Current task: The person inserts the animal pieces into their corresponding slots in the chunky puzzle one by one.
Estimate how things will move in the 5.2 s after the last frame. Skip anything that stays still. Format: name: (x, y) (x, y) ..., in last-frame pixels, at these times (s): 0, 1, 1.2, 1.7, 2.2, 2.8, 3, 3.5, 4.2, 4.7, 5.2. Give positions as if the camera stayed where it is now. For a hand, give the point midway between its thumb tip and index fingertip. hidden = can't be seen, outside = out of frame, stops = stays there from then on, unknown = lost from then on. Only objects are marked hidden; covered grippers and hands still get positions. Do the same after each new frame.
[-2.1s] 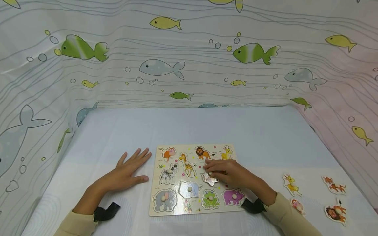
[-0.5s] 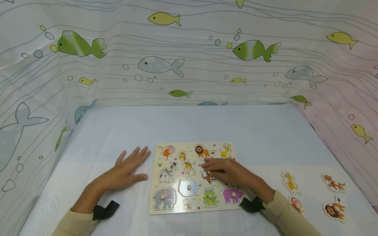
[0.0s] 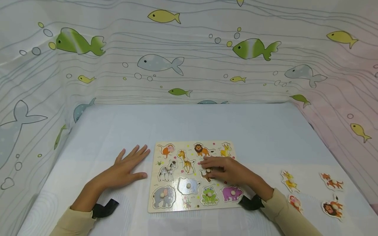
right hand: (202, 173) (237, 159) (262, 156) (305, 160) (324, 168) (337, 173) (338, 173) (334, 178) (334, 177) (335, 177) (342, 175)

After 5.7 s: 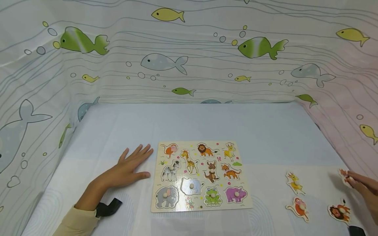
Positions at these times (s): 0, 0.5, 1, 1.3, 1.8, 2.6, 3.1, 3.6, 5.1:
orange tiger puzzle piece: (347, 179) (321, 170) (287, 162) (277, 162) (267, 162) (258, 164) (250, 165) hidden (237, 169)
right hand: (351, 174) (324, 166) (289, 162) (277, 161) (268, 161) (257, 163) (248, 164) unknown

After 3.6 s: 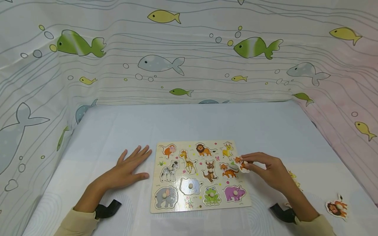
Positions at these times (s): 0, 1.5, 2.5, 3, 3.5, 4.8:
orange tiger puzzle piece: hidden (235, 168) (228, 171) stops

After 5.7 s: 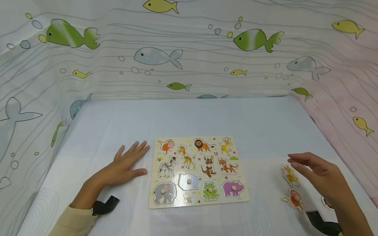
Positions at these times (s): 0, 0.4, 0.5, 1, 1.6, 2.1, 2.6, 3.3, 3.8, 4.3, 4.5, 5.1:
yellow goat puzzle piece: (290, 176) (290, 176) (290, 176) (290, 176) (290, 176) (289, 175) (288, 175) (291, 173) (287, 169) (276, 163) (268, 160) (245, 153)
right hand: (288, 161) (300, 164) (300, 165) (296, 168) (293, 169) (287, 171) (286, 176) (290, 172) (285, 168) (275, 163) (266, 160) (242, 153)

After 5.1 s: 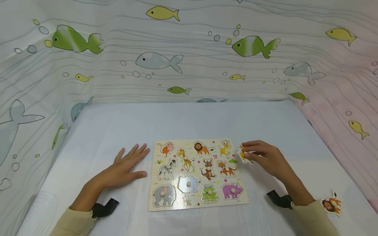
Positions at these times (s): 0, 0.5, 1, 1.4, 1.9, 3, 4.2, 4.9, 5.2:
yellow goat puzzle piece: (244, 154) (235, 151) (230, 151) (227, 150) stops
right hand: (241, 155) (232, 151) (226, 148) (224, 148) (222, 148) stops

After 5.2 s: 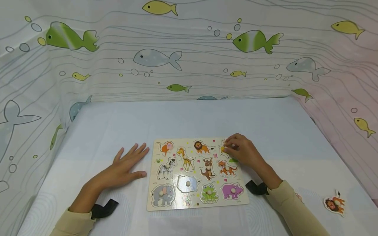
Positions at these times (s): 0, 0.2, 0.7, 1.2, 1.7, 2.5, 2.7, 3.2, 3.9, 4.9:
right hand: (221, 149) (221, 149) (221, 149) (221, 149) (221, 149) (221, 148) (222, 148) (222, 145) (268, 149) (336, 188)

